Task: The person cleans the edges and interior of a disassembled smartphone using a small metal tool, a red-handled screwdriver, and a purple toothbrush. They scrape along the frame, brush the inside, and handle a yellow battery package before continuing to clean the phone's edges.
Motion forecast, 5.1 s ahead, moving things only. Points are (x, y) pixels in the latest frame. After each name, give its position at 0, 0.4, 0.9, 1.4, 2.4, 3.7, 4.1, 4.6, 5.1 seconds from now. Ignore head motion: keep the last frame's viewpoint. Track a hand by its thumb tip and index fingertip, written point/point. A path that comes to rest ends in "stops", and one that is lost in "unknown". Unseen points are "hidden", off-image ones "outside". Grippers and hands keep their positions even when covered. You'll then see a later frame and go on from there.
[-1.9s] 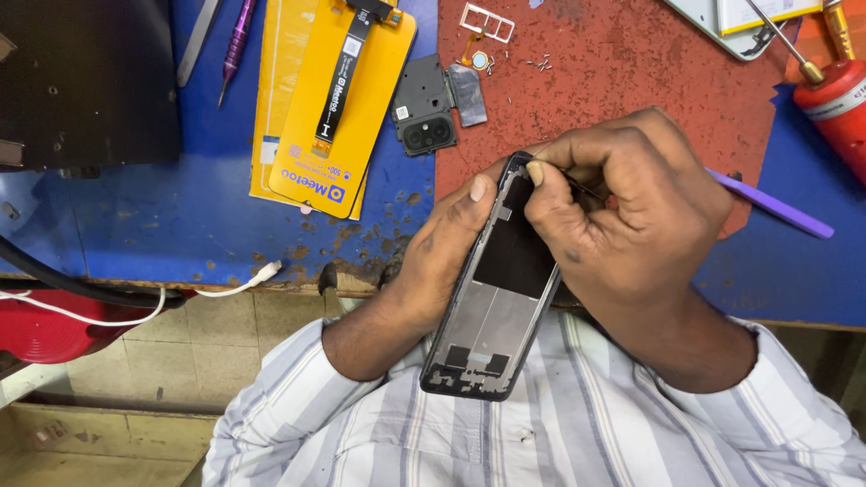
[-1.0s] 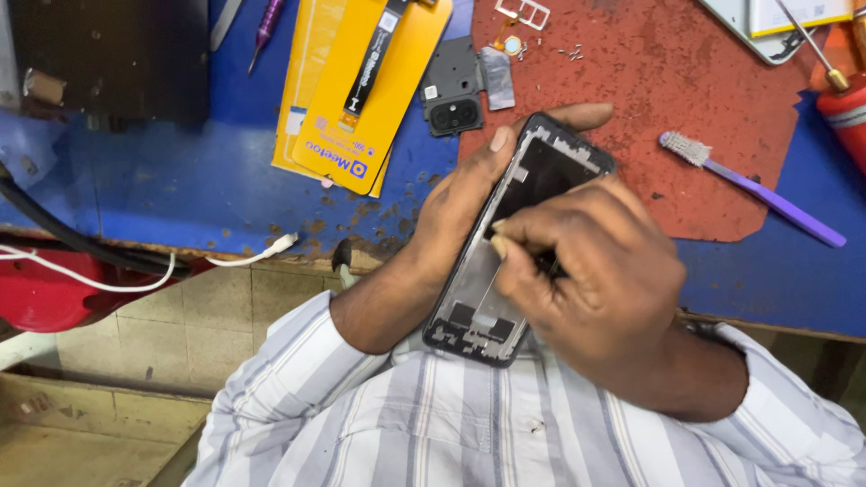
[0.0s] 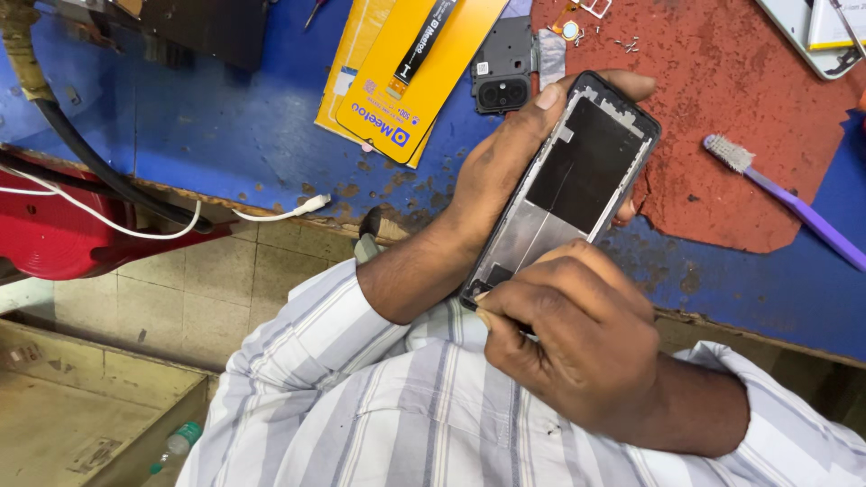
black and silver phone frame: (559, 198) (560, 211) (560, 215) (557, 215) (548, 91) (424, 31) (427, 41) (369, 38) (461, 57)
purple toothbrush: (790, 202) (790, 202) (790, 202) (790, 202) outside (573, 224) (580, 212) (616, 177) (618, 130)
left hand: (549, 90)/(632, 100) (553, 97)/(633, 106) (550, 105)/(630, 111) (553, 103)/(631, 118) (449, 7)/outside outside outside outside (273, 17)/outside
right hand: (485, 303)/(497, 298) (525, 243)/(540, 238) (529, 222)/(554, 219) (540, 209)/(562, 205) (829, 181)/(857, 148) (574, 234)/(598, 225) (601, 207)/(635, 223) (592, 185)/(616, 183) (634, 146)/(670, 153)

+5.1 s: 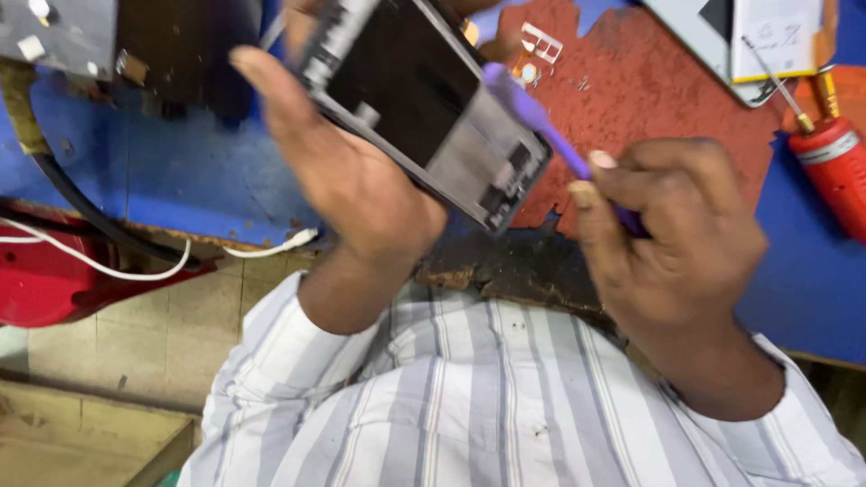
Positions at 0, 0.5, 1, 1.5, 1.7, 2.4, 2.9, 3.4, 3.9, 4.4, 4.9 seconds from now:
black and silver phone frame: (430, 106) (376, 99) (466, 137) (502, 153) (470, 124) (375, 91) (324, 108) (419, 219) (294, 320) (240, 279) (498, 295)
purple toothbrush: (572, 160) (614, 194) (650, 142) (593, 106) (555, 124) (511, 275) (689, 162) hidden hidden hidden (700, 157)
yellow Meetoo screen with black flex cable: (439, 32) (439, 32) (439, 32) (439, 32) (439, 32) (439, 32) (439, 32) (439, 32) (345, 102) (434, 51) hidden
left hand: (265, 80)/(364, 25) (183, 58)/(342, 13) (304, 83)/(449, 10) (368, 89)/(490, 41) (332, 67)/(449, 21) (191, 44)/(325, 15) (123, 80)/outside (253, 107)/(402, 61) (110, 226)/(396, 184) (177, 281)/(304, 202) (569, 382)/(580, 189)
right hand: (588, 173)/(618, 178) (613, 215)/(634, 212) (643, 165)/(674, 165) (613, 150)/(631, 148) (565, 161)/(578, 162) (526, 274)/(541, 270) (710, 185)/(728, 189) (580, 149)/(573, 98) (409, 140)/(333, 111) (496, 121)/outside (659, 352)/outside

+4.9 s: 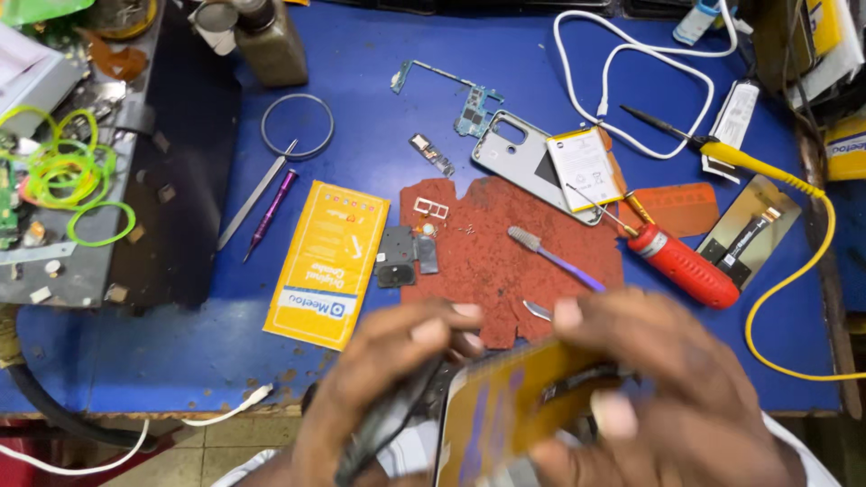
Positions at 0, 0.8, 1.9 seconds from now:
black and silver phone frame: (392, 417) (479, 330) (450, 249)
yellow Meetoo screen with black flex cable: (521, 406) (576, 330) (865, 197)
left hand: (462, 477)/(430, 332) (502, 369)/(517, 200) (345, 225)/(421, 164)
right hand: (509, 437)/(582, 367) (638, 298)/(559, 325) (853, 312)/(706, 193)

